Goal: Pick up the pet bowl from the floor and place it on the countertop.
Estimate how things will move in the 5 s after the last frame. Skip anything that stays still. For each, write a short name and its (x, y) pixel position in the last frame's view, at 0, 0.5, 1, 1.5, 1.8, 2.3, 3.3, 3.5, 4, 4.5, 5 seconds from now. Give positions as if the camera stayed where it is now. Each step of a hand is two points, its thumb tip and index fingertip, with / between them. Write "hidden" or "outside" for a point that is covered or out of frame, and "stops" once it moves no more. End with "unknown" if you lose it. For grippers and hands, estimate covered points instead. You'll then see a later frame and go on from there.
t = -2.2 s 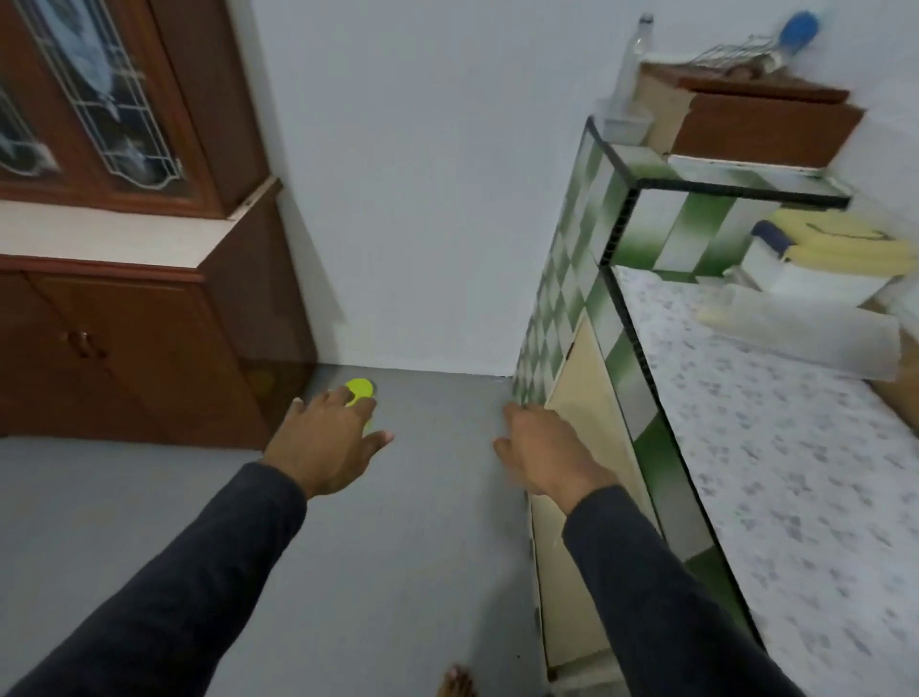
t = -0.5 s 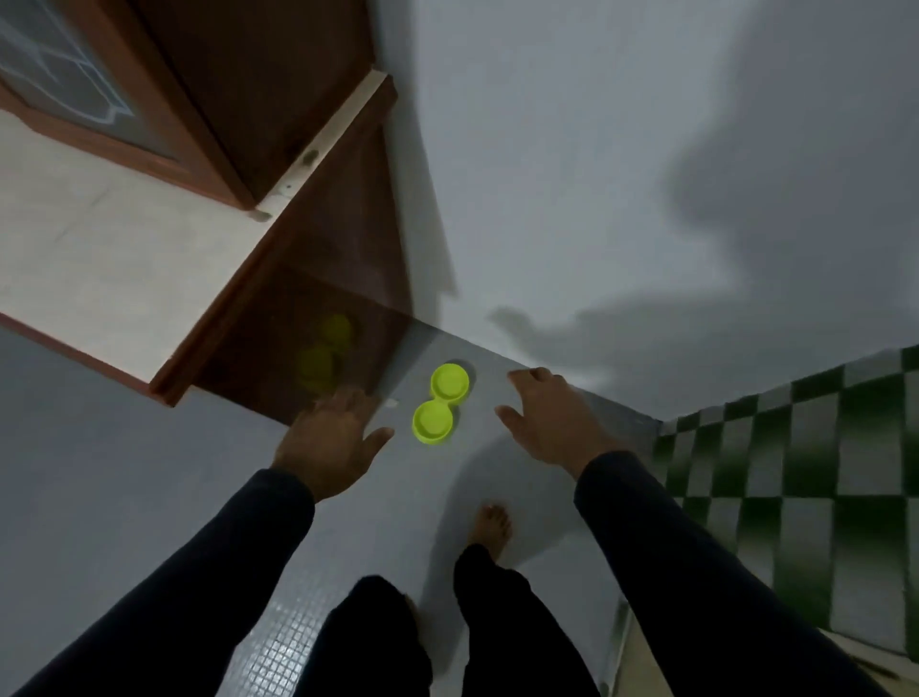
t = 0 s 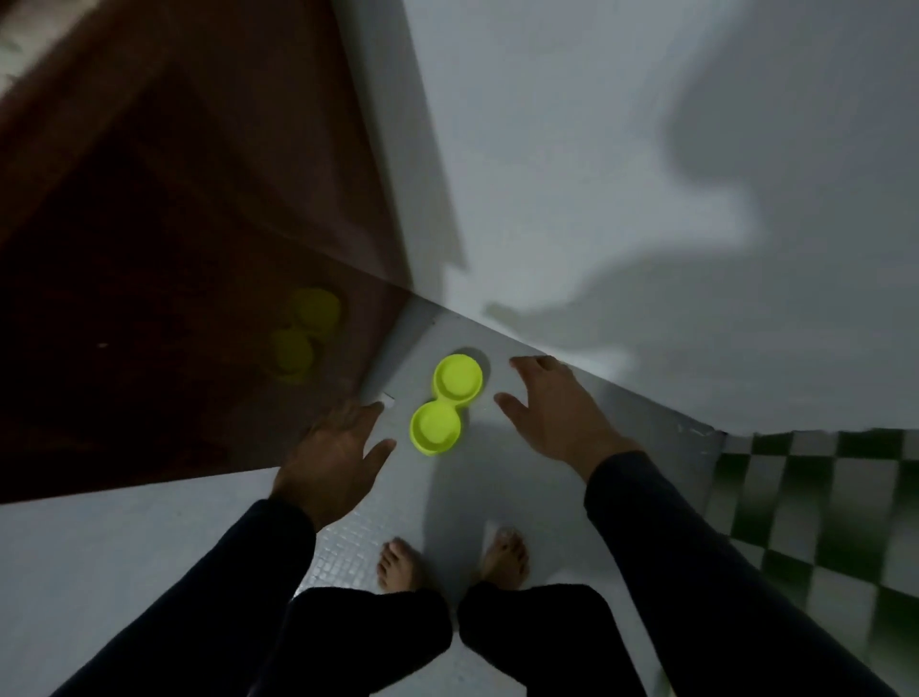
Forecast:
lime green double pet bowl: (447, 404) (447, 404) (447, 404) (447, 404) (447, 403) (447, 405) (454, 400) (459, 395) (477, 379) (517, 352) (647, 230)
left hand: (396, 439)/(380, 399) (416, 429)/(402, 414) (419, 436)/(400, 422) (419, 440)/(409, 423) (417, 438)/(408, 420) (405, 419)/(404, 402) (406, 381)/(407, 377) (409, 373)/(412, 373) (412, 354)/(423, 354) (417, 291)/(420, 301) (391, 59)/(418, 117)
right hand: (500, 396)/(516, 361) (473, 390)/(487, 368) (470, 386)/(488, 367) (474, 377)/(485, 363) (473, 375)/(478, 366) (482, 386)/(487, 373) (508, 385)/(501, 380) (515, 380)/(508, 376) (546, 363)/(536, 357) (637, 324)/(614, 316) outside/(898, 165)

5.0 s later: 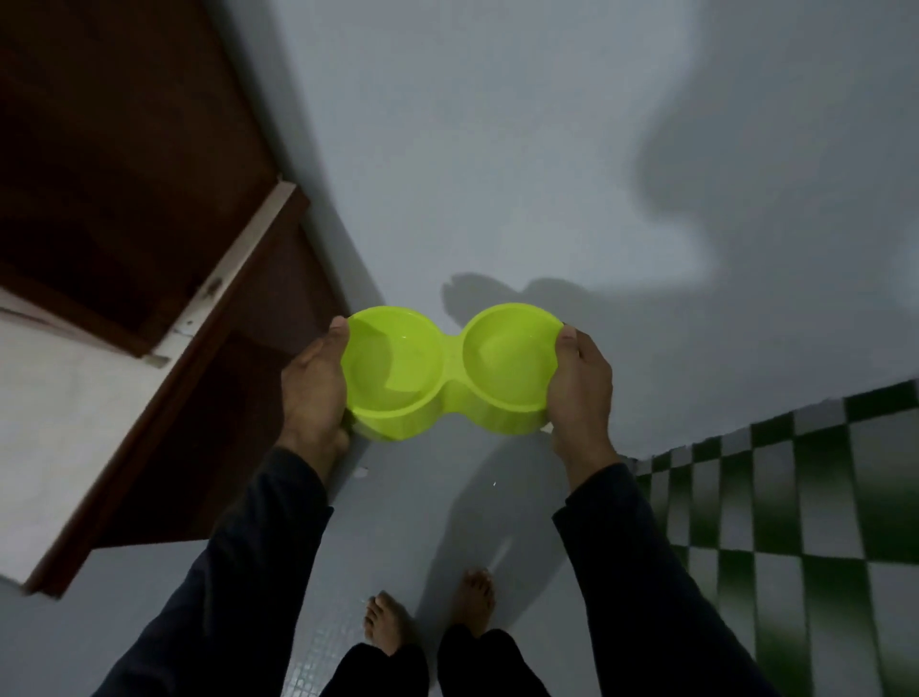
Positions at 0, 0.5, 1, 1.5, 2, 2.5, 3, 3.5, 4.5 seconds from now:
lime green double pet bowl: (452, 364) (495, 302) (555, 268) (715, 392) outside hidden hidden hidden hidden
left hand: (344, 318)/(357, 328) (362, 218)/(373, 260) (389, 152)/(391, 192) (531, 192)/(534, 207) outside unknown
right hand: (570, 329)/(552, 324) (659, 254)/(635, 250) (783, 233)/(745, 241) outside unknown

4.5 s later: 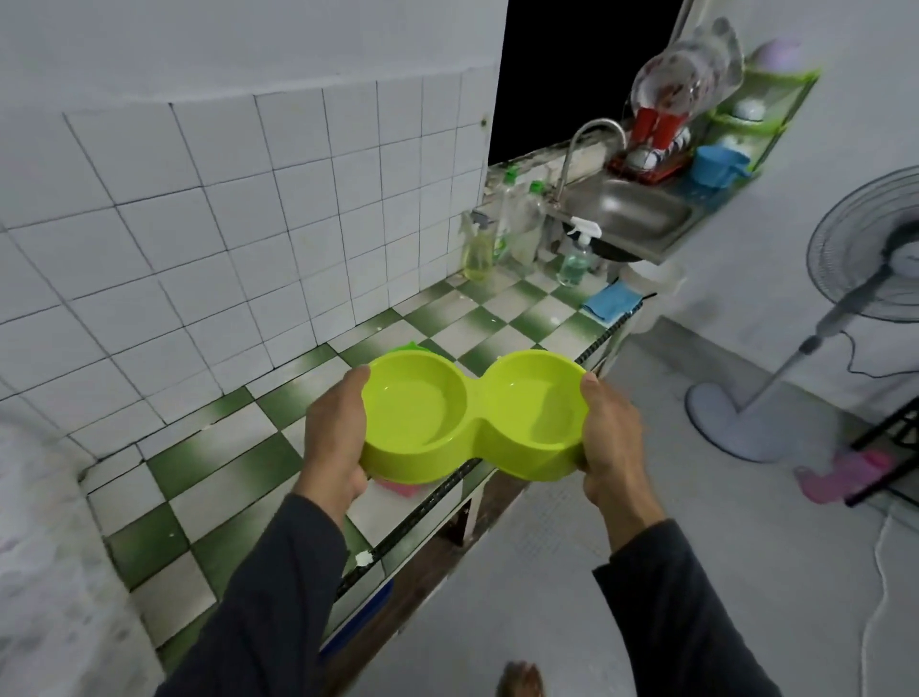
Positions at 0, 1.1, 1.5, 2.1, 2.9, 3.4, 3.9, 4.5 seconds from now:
lime green double pet bowl: (475, 408) (550, 328) (542, 317) (522, 329) (515, 344) stops
left hand: (367, 365)/(371, 383) (488, 294)/(490, 302) (489, 277)/(487, 287) (469, 306)/(472, 306) (472, 315)/(476, 311) (473, 319)/(473, 309) (480, 318)/(469, 310) (492, 330)/(478, 321)
right hand: (593, 375)/(590, 378) (624, 310)/(615, 307) (606, 293)/(597, 300) (581, 306)/(574, 311) (564, 342)/(563, 347) (565, 345)/(562, 350) (564, 346)/(565, 350) (558, 333)/(563, 320)

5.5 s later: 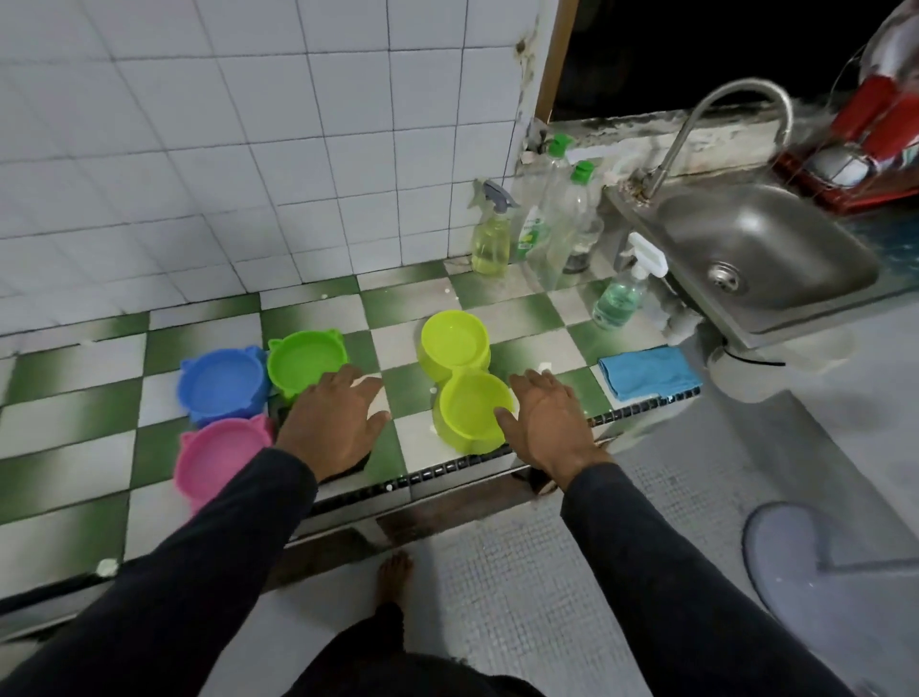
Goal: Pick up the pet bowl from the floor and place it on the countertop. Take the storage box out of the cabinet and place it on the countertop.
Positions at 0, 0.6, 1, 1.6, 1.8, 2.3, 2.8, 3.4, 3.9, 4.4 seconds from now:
left hand: (384, 415)/(375, 385) (232, 575)/(223, 539) outside outside outside outside outside (172, 686)/(167, 663) (182, 620)/(173, 604) (189, 568)/(180, 552)
right hand: (499, 408)/(515, 379) (395, 514)/(410, 469) (223, 624)/(252, 550) outside/(32, 658) outside/(7, 673) outside outside/(184, 696) (231, 665)/(253, 630) (235, 586)/(257, 554) (234, 553)/(255, 524)

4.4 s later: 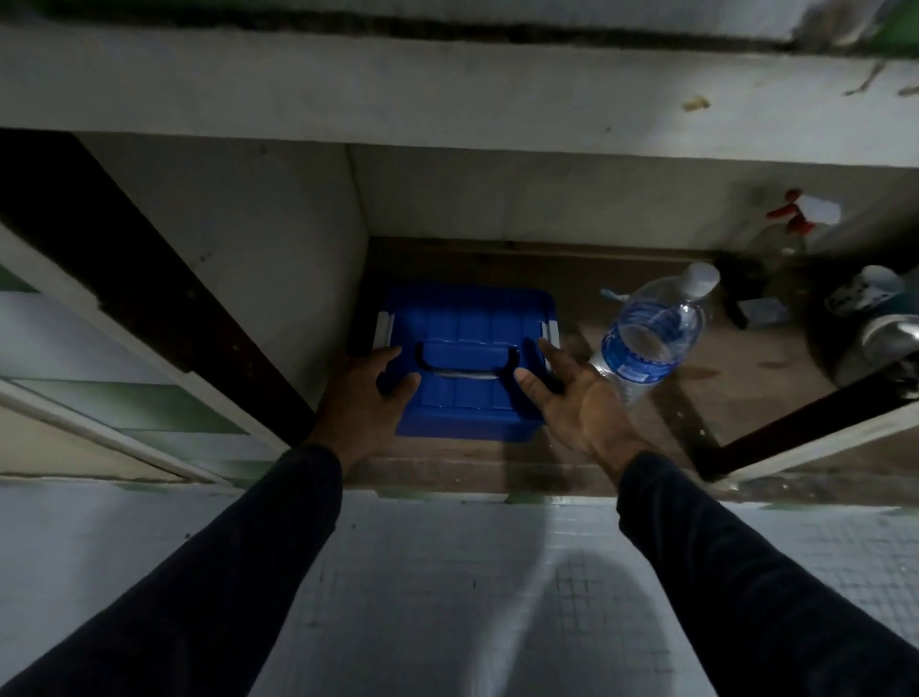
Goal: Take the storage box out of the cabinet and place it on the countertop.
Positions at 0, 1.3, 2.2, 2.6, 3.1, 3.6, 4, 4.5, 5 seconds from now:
blue storage box with handle: (467, 356) (461, 369) (475, 690) hidden hidden hidden hidden hidden hidden
left hand: (416, 372)/(397, 345) (410, 355)/(388, 315) (341, 655)/(302, 534) unknown
right hand: (513, 371)/(538, 340) (508, 359)/(531, 321) (604, 658)/(637, 534) unknown

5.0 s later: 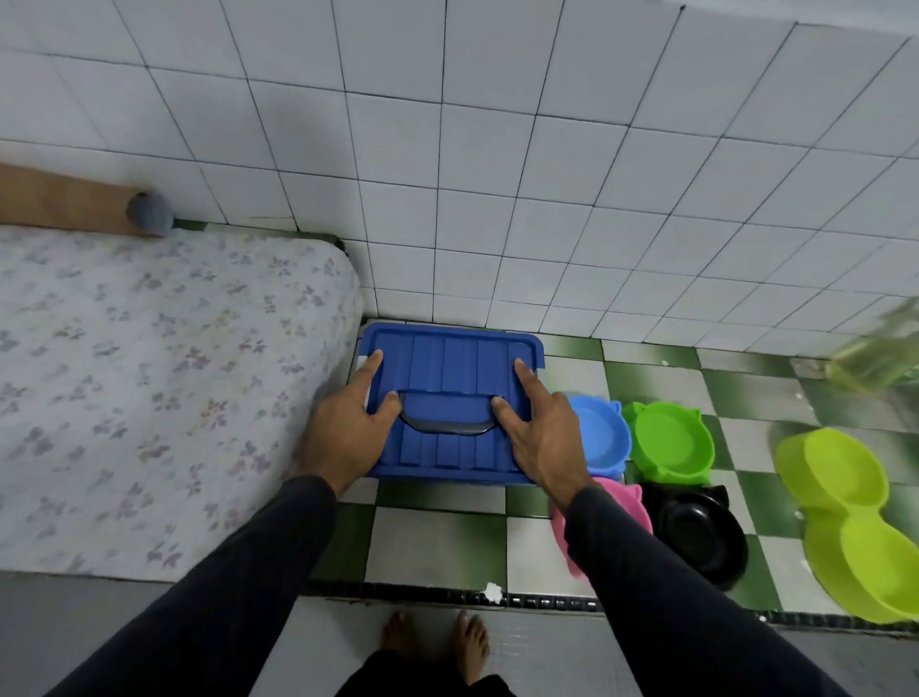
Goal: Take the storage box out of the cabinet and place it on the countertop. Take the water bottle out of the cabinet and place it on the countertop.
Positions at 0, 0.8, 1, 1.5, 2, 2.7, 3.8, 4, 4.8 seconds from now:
blue storage box with handle: (449, 402) (449, 370) (448, 366) (446, 365) (446, 362) (447, 366) (447, 366) (447, 366) hidden
left hand: (391, 387)/(367, 344) (404, 355)/(387, 319) (403, 351)/(385, 316) (404, 352)/(388, 320) (404, 379)/(399, 348) (475, 458)/(463, 415) outside/(556, 668) outside outside/(515, 650)
right hand: (499, 396)/(524, 356) (492, 363)/(516, 328) (490, 358)/(514, 322) (486, 357)/(508, 327) (484, 388)/(509, 350) (572, 457)/(588, 411) outside/(690, 665) outside (583, 695)/(593, 646)

